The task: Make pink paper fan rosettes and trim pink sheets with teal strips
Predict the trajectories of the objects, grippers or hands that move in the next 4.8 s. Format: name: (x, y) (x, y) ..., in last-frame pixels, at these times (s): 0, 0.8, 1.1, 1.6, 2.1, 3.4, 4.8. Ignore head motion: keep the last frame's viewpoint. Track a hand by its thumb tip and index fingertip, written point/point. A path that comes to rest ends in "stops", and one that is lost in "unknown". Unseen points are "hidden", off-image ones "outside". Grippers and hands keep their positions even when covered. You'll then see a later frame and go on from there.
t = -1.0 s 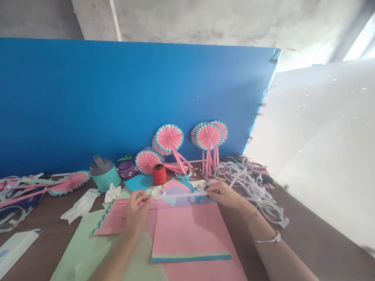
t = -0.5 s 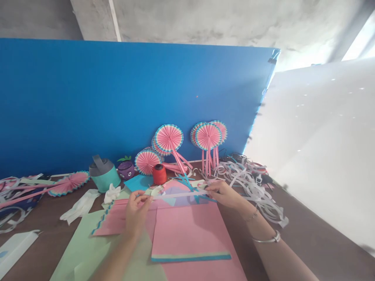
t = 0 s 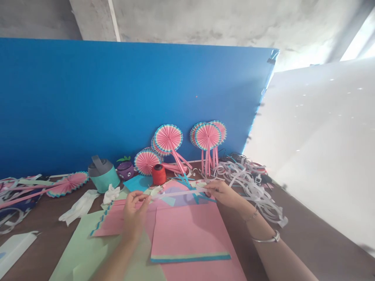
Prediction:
white double-sided tape strip: (178, 194) (178, 193) (178, 193) (178, 193) hidden (179, 191) (183, 206)
left hand: (150, 195)/(142, 195) (150, 197)/(142, 196) (150, 197)/(142, 196) (150, 197)/(141, 197) (153, 211)/(146, 217) (148, 179)/(143, 176) (155, 205)/(157, 200)
right hand: (208, 190)/(206, 198) (209, 188)/(205, 196) (209, 188)/(205, 195) (209, 188)/(206, 197) (207, 183)/(202, 189) (205, 194)/(201, 194) (214, 204)/(207, 198)

